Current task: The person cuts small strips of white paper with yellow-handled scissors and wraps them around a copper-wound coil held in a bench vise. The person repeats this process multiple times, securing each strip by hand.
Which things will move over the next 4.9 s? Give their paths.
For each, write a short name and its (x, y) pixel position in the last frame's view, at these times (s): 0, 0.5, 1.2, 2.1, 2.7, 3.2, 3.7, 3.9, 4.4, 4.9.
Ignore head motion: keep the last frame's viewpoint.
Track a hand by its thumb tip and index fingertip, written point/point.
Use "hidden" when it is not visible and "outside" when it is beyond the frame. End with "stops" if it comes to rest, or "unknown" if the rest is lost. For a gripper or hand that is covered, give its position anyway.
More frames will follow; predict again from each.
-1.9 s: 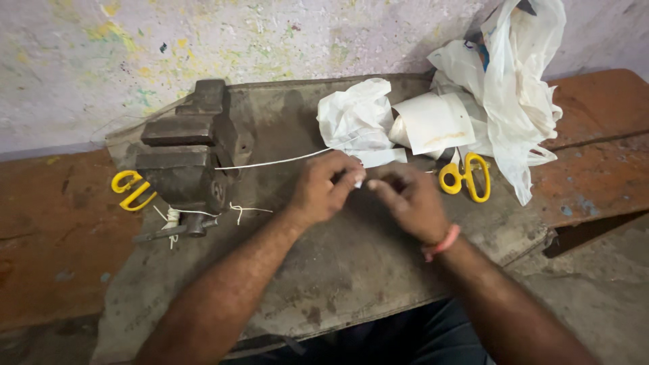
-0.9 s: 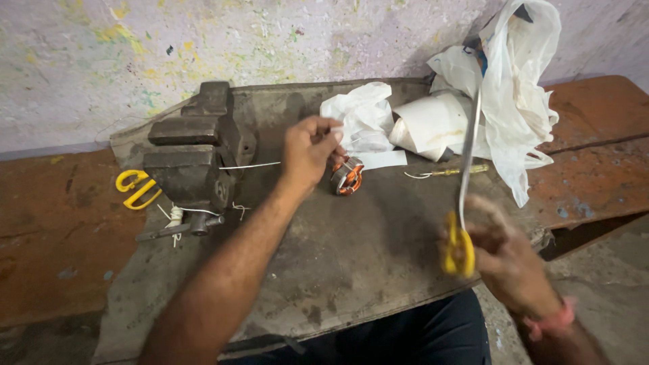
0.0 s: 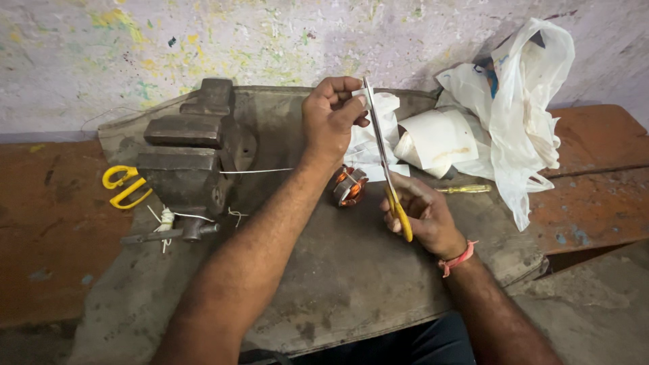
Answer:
large yellow-handled scissors: (386, 172) (387, 175) (444, 162) (481, 180) stops
small white paper piece: (362, 97) (362, 97) (358, 104) (385, 169) (368, 196) (366, 194) (364, 189) stops
left hand: (361, 98)/(358, 86) (362, 99)/(361, 88) (359, 108)/(356, 96) (379, 165)/(378, 160) (360, 187)/(352, 147) (357, 180)/(355, 156) (353, 182)/(356, 162) stops
right hand: (393, 223)/(389, 175) (392, 223)/(390, 176) (433, 201)/(445, 166) (388, 171)/(395, 167) (387, 212)/(374, 200) (383, 214)/(372, 201) (380, 211)/(373, 198) (379, 210)/(369, 196) (379, 208)/(372, 196) (376, 199)/(371, 187)

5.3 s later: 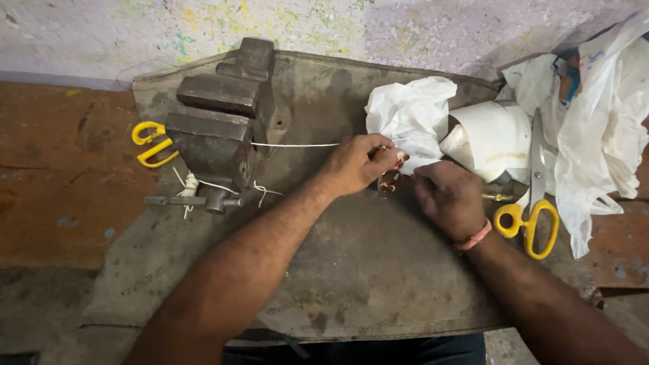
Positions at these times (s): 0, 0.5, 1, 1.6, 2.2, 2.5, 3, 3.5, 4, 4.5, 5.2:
left hand: (401, 156)/(396, 156) (403, 157)/(396, 157) (404, 160)/(394, 156) (405, 161)/(395, 155) (405, 164)/(395, 157) (404, 166)/(394, 157) (405, 167)/(392, 155) (408, 168)/(392, 158) (405, 163)/(393, 160) (405, 167)/(395, 161) (407, 170)/(397, 161)
right hand: (417, 180)/(419, 175) (409, 183)/(409, 177) (412, 184)/(408, 179) (409, 181)/(405, 178) (413, 183)/(407, 179) (413, 184)/(408, 178) (413, 188)/(403, 182) (411, 191)/(402, 184) (413, 180)/(410, 180) (413, 178)/(424, 173) (407, 178)/(420, 173)

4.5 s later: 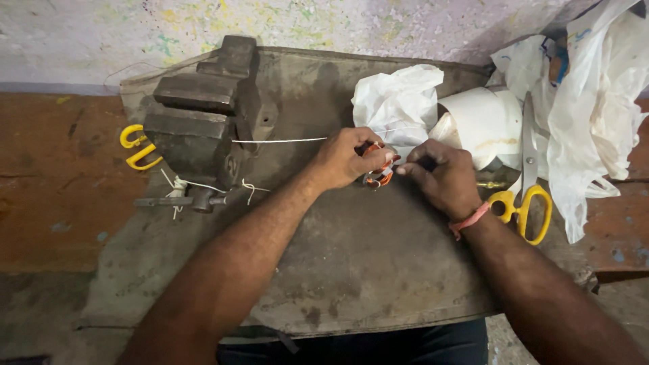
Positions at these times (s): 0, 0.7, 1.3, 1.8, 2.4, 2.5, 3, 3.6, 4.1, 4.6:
left hand: (390, 158)/(382, 152) (392, 161)/(383, 153) (392, 153)/(378, 152) (391, 153)/(386, 125) (389, 155)/(387, 142) (389, 155)/(387, 141) (390, 154)/(390, 134) (392, 152)/(395, 125) (390, 154)/(395, 136) (383, 155)/(387, 129)
right hand: (401, 169)/(411, 164) (395, 169)/(408, 164) (396, 170)/(399, 152) (399, 172)/(398, 149) (397, 172)/(399, 152) (397, 170)/(399, 153) (399, 171)/(402, 156) (405, 189)/(395, 170) (407, 200)/(397, 178) (411, 184)/(407, 172)

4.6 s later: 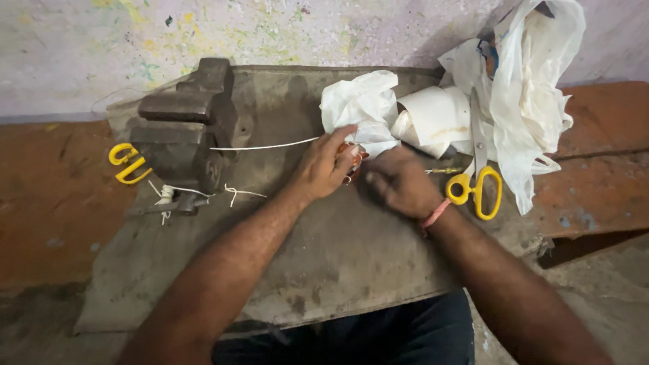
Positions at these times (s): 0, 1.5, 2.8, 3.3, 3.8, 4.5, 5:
large yellow-handled scissors: (480, 158) (376, 169) (440, 197) (440, 195) (478, 195) (505, 179) (508, 171)
left hand: (351, 150)/(352, 128) (353, 152)/(353, 133) (351, 153)/(355, 133) (351, 156)/(357, 137) (347, 158)/(353, 134) (333, 142)/(346, 123) (343, 151)/(352, 121)
right hand: (379, 175)/(375, 164) (391, 178)/(389, 176) (381, 178)/(384, 169) (381, 180)/(387, 175) (430, 194)/(423, 168) (434, 170)/(434, 151) (373, 179)/(368, 149)

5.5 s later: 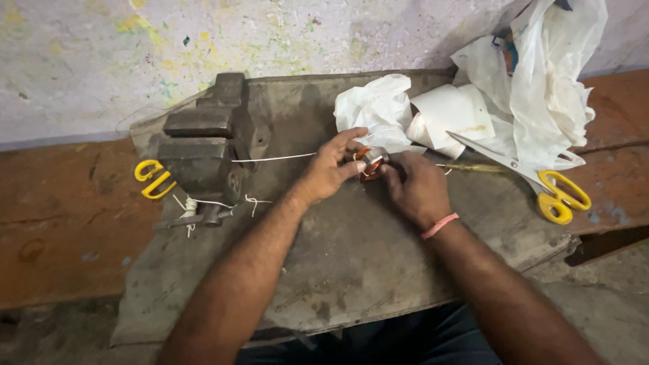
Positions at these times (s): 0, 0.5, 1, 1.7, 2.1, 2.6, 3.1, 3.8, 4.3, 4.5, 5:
long white paper strip: (408, 149) (408, 149) (408, 149) (408, 149) (408, 149) (408, 149) (408, 149) (395, 159) (432, 133) (376, 148) (346, 110)
left hand: (364, 166)/(367, 133) (371, 155)/(376, 134) (378, 153)/(383, 145) (376, 151)/(380, 144) (376, 152)/(380, 147) (375, 165)/(376, 138) (373, 158)/(372, 142) (346, 138)/(346, 142) (351, 141)/(345, 129) (369, 166)/(358, 130) (324, 126)/(326, 114)
right hand: (388, 169)/(392, 159) (390, 164)/(389, 160) (393, 164)/(387, 150) (390, 166)/(395, 165) (389, 166)/(394, 165) (400, 169)/(400, 157) (433, 148)/(436, 144) (411, 171)/(405, 153) (444, 143)/(447, 121) (400, 166)/(389, 145) (543, 178)/(546, 166)

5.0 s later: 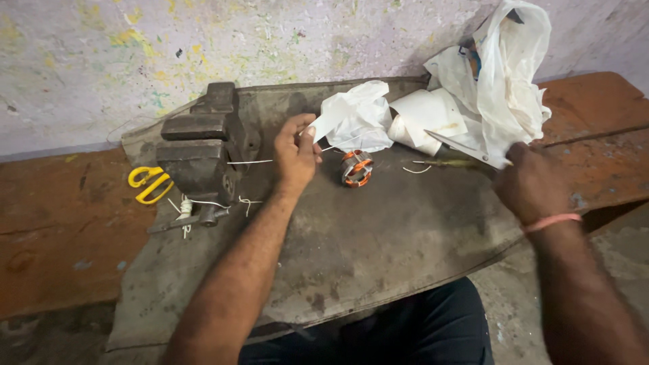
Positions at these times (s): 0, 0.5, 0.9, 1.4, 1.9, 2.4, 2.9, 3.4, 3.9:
large yellow-handled scissors: (492, 161) (491, 162) (461, 167) (394, 149) (389, 155) (389, 155) (388, 156) (388, 156) (403, 144)
long white paper strip: (331, 118) (331, 129) (328, 114) (364, 70) (377, 83) (377, 82) (378, 82) (375, 83) (393, 135)
left hand: (312, 131)/(313, 120) (315, 134)/(316, 124) (314, 123)/(309, 111) (343, 86)/(341, 72) (354, 95)/(351, 83) (353, 95)/(351, 84) (353, 95)/(351, 85) (352, 95)/(350, 85) (345, 98)/(348, 85)
right hand: (506, 168)/(508, 157) (509, 189)/(499, 156) (461, 201)/(460, 150) (415, 183)/(393, 156) (403, 192)/(388, 158) (403, 194)/(390, 160) (403, 193)/(390, 159) (402, 195)/(389, 161) (407, 176)/(402, 152)

